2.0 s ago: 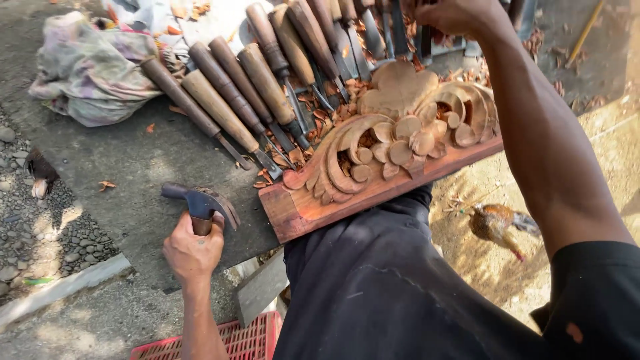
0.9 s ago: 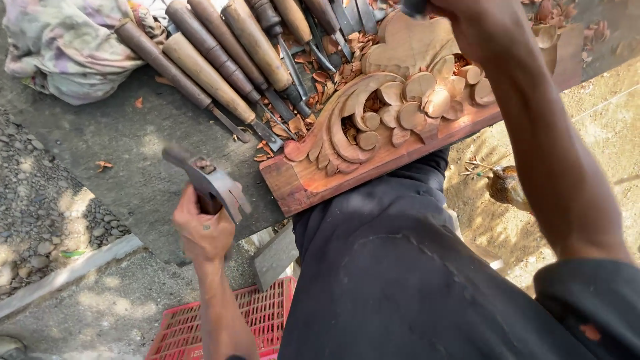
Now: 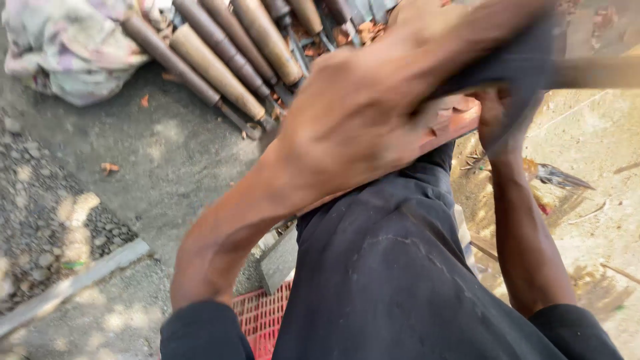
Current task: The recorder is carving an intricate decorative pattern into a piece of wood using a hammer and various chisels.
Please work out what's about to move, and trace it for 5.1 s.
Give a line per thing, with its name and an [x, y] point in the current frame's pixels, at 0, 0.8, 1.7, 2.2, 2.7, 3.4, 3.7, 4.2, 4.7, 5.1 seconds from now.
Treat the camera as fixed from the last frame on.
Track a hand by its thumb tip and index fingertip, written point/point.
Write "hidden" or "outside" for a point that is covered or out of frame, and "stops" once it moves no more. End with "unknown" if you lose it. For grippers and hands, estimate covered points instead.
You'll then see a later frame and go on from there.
claw hammer with dark handle: [495, 75] [318, 49] outside outside [520, 74] [522, 43] [460, 71] [465, 40] [460, 49] [433, 63]
wooden-handled chisel with dark blade: [590, 73] [507, 168] hidden hidden hidden hidden hidden hidden hidden hidden
left hand: [464, 103]/[504, 8] [345, 79]/[312, 22] [588, 44]/outside [637, 84]/outside [534, 89]/outside [588, 44]/outside [484, 76]/[568, 22] [501, 29]/outside [501, 51]/[559, 7] [463, 67]/[530, 22]
right hand: [475, 80]/[493, 64] [461, 103]/[479, 95] [462, 53]/[481, 32] [455, 61]/[462, 33] [429, 91]/[440, 60] [416, 97]/[433, 60] [409, 109]/[419, 72] [428, 62]/[440, 45] [414, 99]/[428, 65] [428, 98]/[434, 82]

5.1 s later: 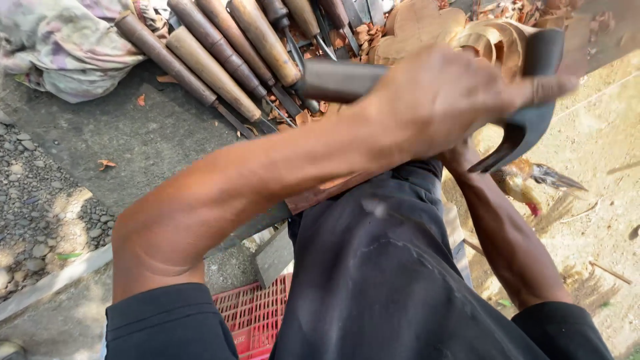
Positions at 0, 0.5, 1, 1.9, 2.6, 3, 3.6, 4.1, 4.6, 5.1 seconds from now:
claw hammer with dark handle: [460, 90] [462, 52] [475, 103] [184, 158] [178, 146] [161, 145] stops
wooden-handled chisel with dark blade: hidden hidden [491, 89] outside outside outside hidden hidden hidden hidden
brown-handled chisel with wide shiny blade: hidden hidden hidden outside outside [532, 109] [486, 250] [440, 249] [340, 215] [315, 221]
left hand: [491, 96]/[575, 60] [500, 82]/[579, 45] [496, 100]/[594, 91] [203, 158]/[173, 116] [196, 145]/[169, 97] [226, 121]/[224, 70] [436, 204]/[490, 197] [407, 267]/[391, 231] [317, 244]/[305, 197] [262, 234]/[287, 206]
right hand: [441, 107]/[449, 92] [415, 127]/[431, 102] [440, 89]/[451, 93] outside outside [510, 163]/[487, 146] [478, 252]/[450, 243] [485, 206]/[469, 192] [442, 223]/[418, 214] [366, 244]/[374, 201]

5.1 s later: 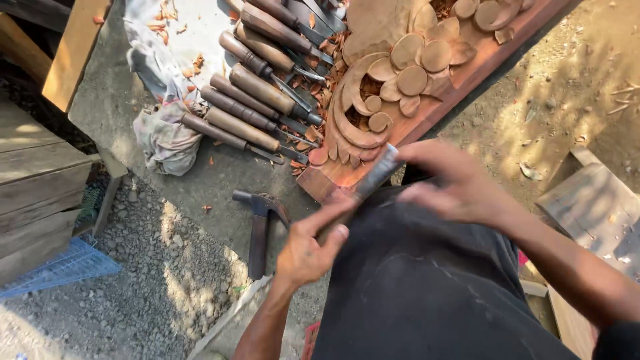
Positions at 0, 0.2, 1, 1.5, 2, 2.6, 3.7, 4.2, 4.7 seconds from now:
brown-handled chisel with wide shiny blade: [352, 198] [356, 187] [322, 94] [323, 93] [330, 88] [325, 91] [325, 81] [322, 100] [332, 94]
left hand: [338, 225]/[343, 198] [347, 213]/[352, 190] [305, 122]/[317, 103] [307, 120]/[319, 102] [316, 119]/[328, 102] [308, 119]/[321, 101] [323, 113]/[330, 89] [312, 131]/[315, 104] [329, 128]/[330, 105]
right hand: [414, 190]/[406, 152] [365, 213]/[352, 178] [326, 141]/[322, 112] [328, 141]/[324, 113] [325, 125]/[341, 108] [325, 125]/[335, 110] [331, 117]/[349, 105] [335, 158]/[343, 121] [339, 132]/[351, 112]

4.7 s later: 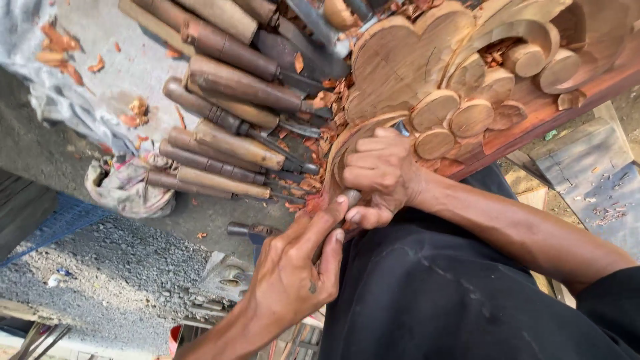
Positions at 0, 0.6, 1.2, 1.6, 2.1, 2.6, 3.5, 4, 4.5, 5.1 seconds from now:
brown-handled chisel with wide shiny blade: [350, 198] [354, 193] [346, 204] [352, 196] [350, 187] [369, 274] [349, 210] [355, 201] [355, 198] [364, 198]
left hand: [337, 233]/[342, 195] [339, 226]/[348, 189] [327, 249]/[338, 215] [337, 236]/[342, 202] [334, 217]/[343, 187] [341, 311]/[355, 281] [331, 247]/[343, 207] [340, 237]/[350, 197] [336, 237]/[350, 198] [352, 236]/[359, 206]
right hand: [347, 221]/[366, 184] [346, 213]/[369, 180] [350, 236]/[348, 185] [346, 228]/[370, 183] [341, 219]/[369, 177] [362, 317]/[374, 252] [344, 238]/[364, 197] [345, 224]/[369, 191] [351, 237]/[372, 189] [349, 229]/[379, 183]

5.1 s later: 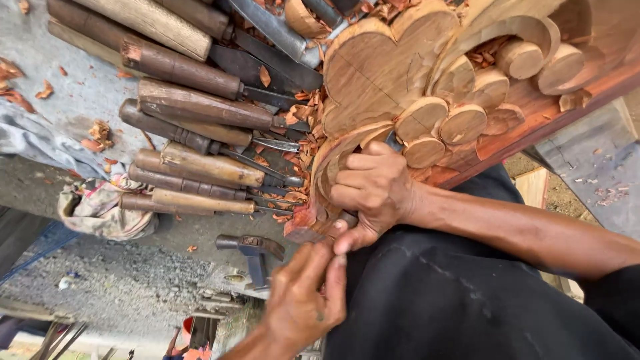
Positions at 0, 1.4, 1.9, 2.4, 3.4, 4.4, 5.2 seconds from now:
brown-handled chisel with wide shiny blade: [347, 220] [315, 259] [317, 249] [322, 240] [312, 251] [319, 234] [319, 227]
left hand: [337, 260]/[342, 229] [286, 358]/[313, 304] [281, 345]/[308, 298] [293, 327]/[318, 283] [281, 342]/[304, 298] [277, 314]/[312, 280] [278, 306]/[314, 279]
right hand: [332, 256]/[361, 204] [329, 273]/[325, 223] [325, 262]/[328, 219] [322, 255]/[347, 216] [326, 271]/[319, 218] [322, 251]/[338, 213] [321, 242]/[343, 207]

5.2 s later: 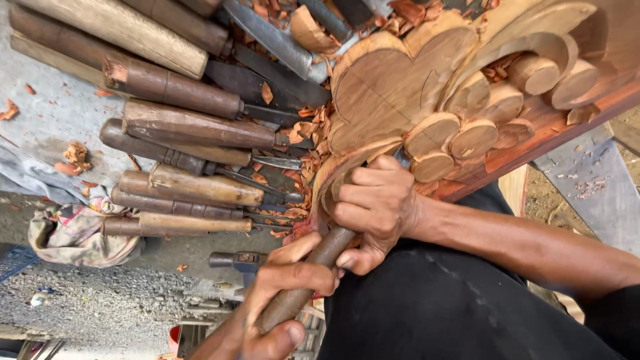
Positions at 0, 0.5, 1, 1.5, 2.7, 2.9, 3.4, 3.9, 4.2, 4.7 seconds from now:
brown-handled chisel with wide shiny blade: [333, 243] [352, 310] [362, 303] [344, 262] [355, 251] [357, 258] [358, 264] [341, 253] [341, 257] [344, 249]
left hand: [298, 333]/[329, 296] outside/[350, 356] outside/[359, 340] [320, 352]/[339, 301] [336, 346]/[354, 298] [343, 354]/[355, 310] [330, 349]/[352, 302] [312, 344]/[328, 288] [320, 359]/[342, 312] [315, 346]/[338, 298]
right hand: [336, 259]/[357, 219] [356, 314]/[380, 272] [368, 319]/[381, 260] [350, 292]/[369, 236] [354, 268]/[382, 226] [354, 277]/[381, 230] [358, 271]/[371, 227] [343, 280]/[361, 228] [344, 283]/[367, 233] [344, 267]/[365, 226]

